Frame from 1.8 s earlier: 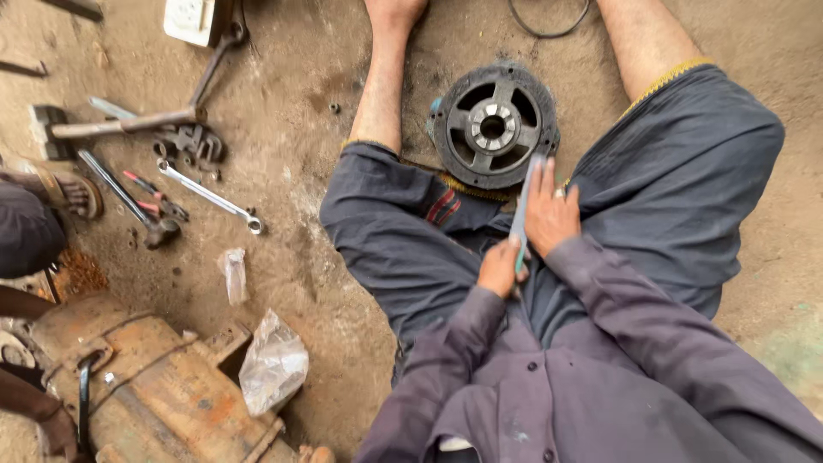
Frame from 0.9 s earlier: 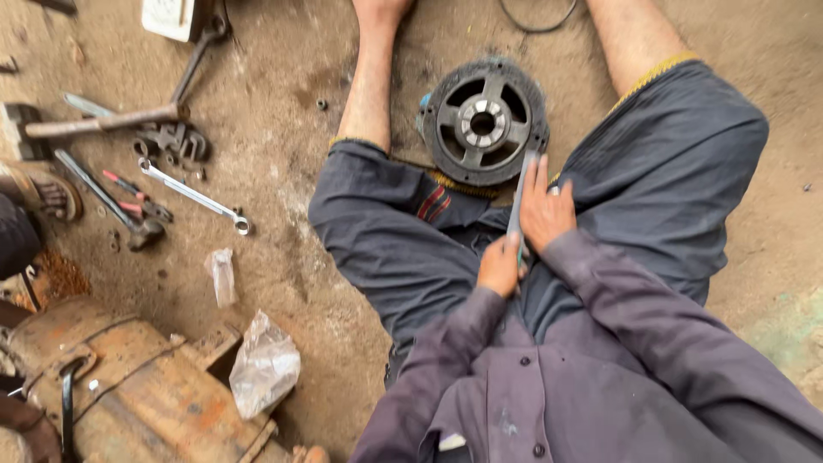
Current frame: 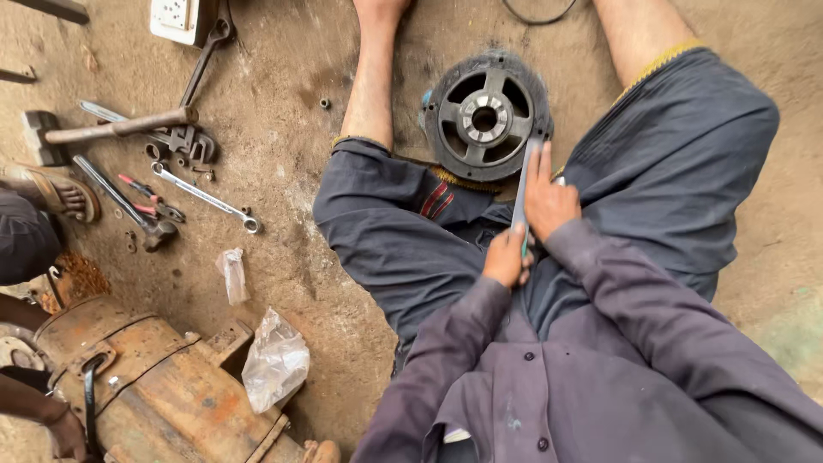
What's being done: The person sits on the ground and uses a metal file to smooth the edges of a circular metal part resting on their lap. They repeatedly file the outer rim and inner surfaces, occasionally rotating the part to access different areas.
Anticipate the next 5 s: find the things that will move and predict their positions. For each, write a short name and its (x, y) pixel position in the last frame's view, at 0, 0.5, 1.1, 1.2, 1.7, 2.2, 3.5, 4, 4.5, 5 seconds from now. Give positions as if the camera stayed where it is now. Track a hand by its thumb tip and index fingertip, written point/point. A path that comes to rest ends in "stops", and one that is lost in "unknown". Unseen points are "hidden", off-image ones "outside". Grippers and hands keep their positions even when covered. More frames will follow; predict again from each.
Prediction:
metal file with green handle: (521, 203) (521, 215) (502, 225) (513, 210) (515, 208) (510, 222) (533, 172) (527, 212) (523, 214) (530, 179)
left hand: (522, 220)/(534, 240) (518, 225)/(532, 245) (506, 234)/(517, 253) (506, 237)/(517, 254) (514, 229)/(526, 245) (514, 230)/(525, 248) (533, 203)/(546, 222) (529, 226)/(542, 240) (523, 231)/(536, 249) (530, 199)/(543, 217)
right hand: (539, 188)/(541, 148) (536, 190)/(539, 150) (526, 202)/(528, 165) (528, 201)/(530, 163) (539, 190)/(539, 150) (535, 196)/(537, 157) (552, 172)/(550, 130) (527, 186)/(541, 147) (529, 187)/(539, 150) (551, 160)/(548, 118)

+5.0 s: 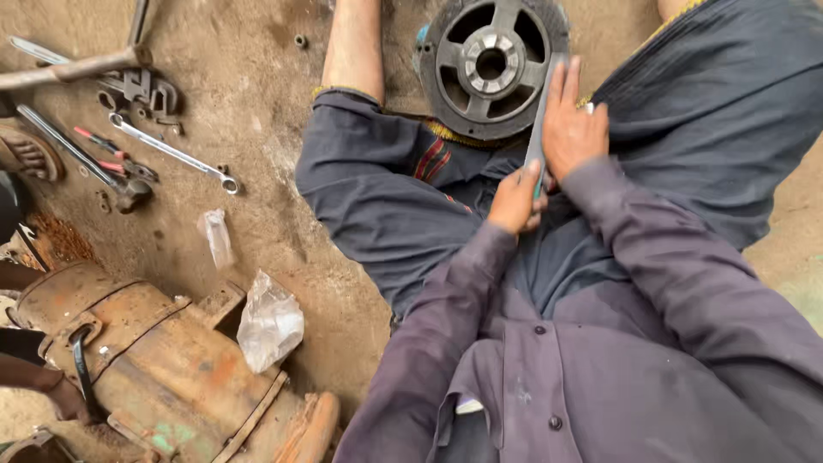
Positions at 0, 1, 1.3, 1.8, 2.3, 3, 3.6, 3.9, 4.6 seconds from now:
metal file with green handle: (539, 135) (550, 133) (544, 183) (535, 171) (538, 182) (553, 154) (556, 144) (557, 154) (567, 151)
left hand: (538, 159)/(551, 179) (543, 163)/(566, 180) (534, 198)/(558, 219) (522, 189)/(545, 215) (454, 214)/(467, 198) (360, 195)/(398, 164) stops
right hand: (565, 112)/(565, 61) (575, 106)/(569, 61) (557, 130)/(545, 131) (541, 127)/(528, 130) (544, 120)/(533, 128) (553, 85)/(545, 99) (561, 91)/(547, 105) (560, 103)/(548, 117) (564, 81)/(555, 100)

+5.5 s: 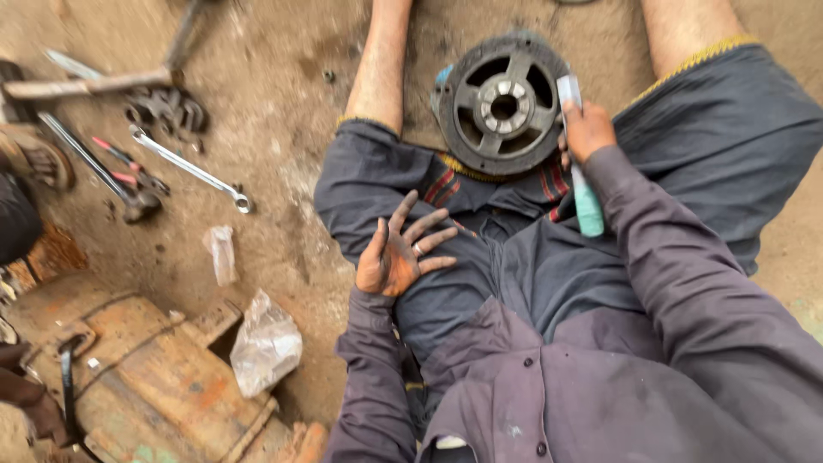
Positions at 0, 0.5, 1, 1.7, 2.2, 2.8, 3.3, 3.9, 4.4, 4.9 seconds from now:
metal file with green handle: (579, 157) (565, 182) (571, 198) (573, 201) (565, 184) (551, 213) (566, 170) (582, 185) (583, 184) (581, 147)
right hand: (569, 111)/(563, 129) (564, 140)/(553, 154) (564, 132)/(552, 148) (570, 128)/(558, 149) (566, 142)/(556, 160) (554, 142)/(542, 163) (562, 119)/(551, 141) (567, 116)/(559, 144) (569, 113)/(560, 133) (569, 105)/(563, 127)

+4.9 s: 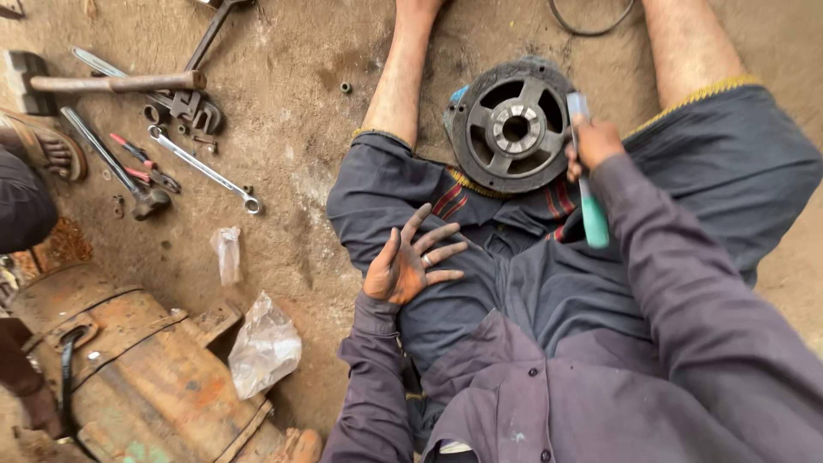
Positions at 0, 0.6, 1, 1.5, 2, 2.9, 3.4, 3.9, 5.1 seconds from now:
metal file with green handle: (586, 170) (592, 202) (596, 206) (594, 211) (600, 186) (597, 175) (606, 227) (596, 228) (585, 214)
right hand: (577, 129)/(571, 150) (578, 137)/(573, 152) (582, 143)/(576, 163) (583, 144)/(578, 165) (584, 145)/(580, 167) (583, 126)/(590, 138) (587, 172)/(580, 189) (580, 173)/(573, 192) (584, 150)/(572, 169)

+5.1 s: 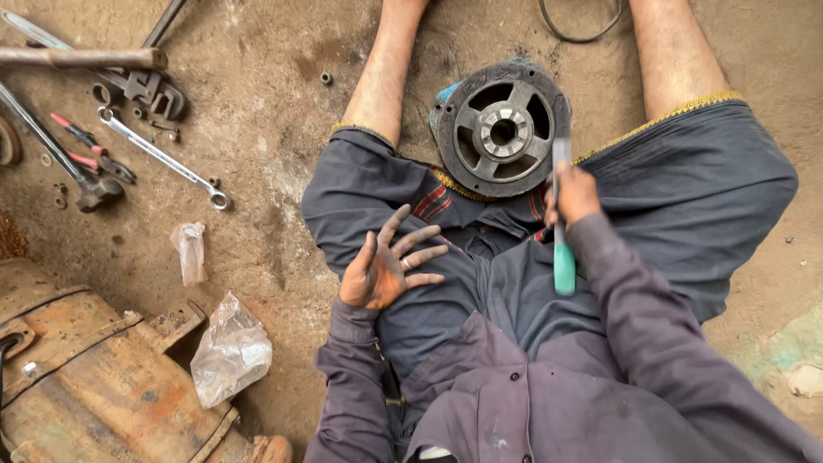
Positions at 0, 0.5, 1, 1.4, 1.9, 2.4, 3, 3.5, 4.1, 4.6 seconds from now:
metal file with green handle: (562, 216) (574, 230) (598, 204) (594, 201) (598, 208) (581, 194) (579, 149) (592, 194) (593, 213) (579, 180)
right hand: (563, 154)/(551, 171) (565, 175)/(557, 192) (575, 144)/(571, 162) (569, 142)/(565, 164) (567, 147)/(565, 168) (567, 148)/(563, 167) (565, 98)/(562, 122) (570, 144)/(567, 165) (569, 143)/(564, 167) (568, 138)/(563, 160)

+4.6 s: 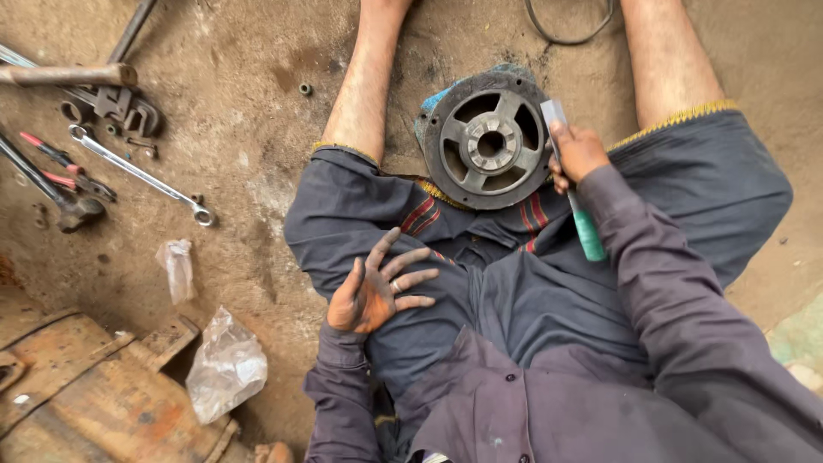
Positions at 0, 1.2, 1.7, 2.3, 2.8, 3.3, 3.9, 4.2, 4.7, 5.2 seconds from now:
metal file with green handle: (572, 181) (572, 110) (568, 106) (569, 209) (574, 223) (581, 174) (587, 124) (575, 112) (542, 145) (579, 145)
circular spoked metal part: (490, 143) (490, 143) (490, 143) (490, 143) (490, 143) (490, 143) (494, 138) (482, 144) (461, 103) (450, 102)
left hand: (354, 258)/(397, 228) (356, 255)/(398, 224) (360, 253)/(402, 223) (360, 253)/(401, 222) (360, 253)/(402, 223) (362, 256)/(404, 226) (464, 187)/(456, 179) (462, 129)/(404, 105) outside outside
right hand: (560, 138)/(555, 161) (540, 88)/(548, 109) (536, 87)/(547, 108) (563, 153)/(556, 173) (564, 153)/(557, 176) (564, 135)/(563, 163) (574, 54)/(565, 75) (555, 42)/(568, 38) (538, 83)/(550, 92) (576, 114)/(566, 119)

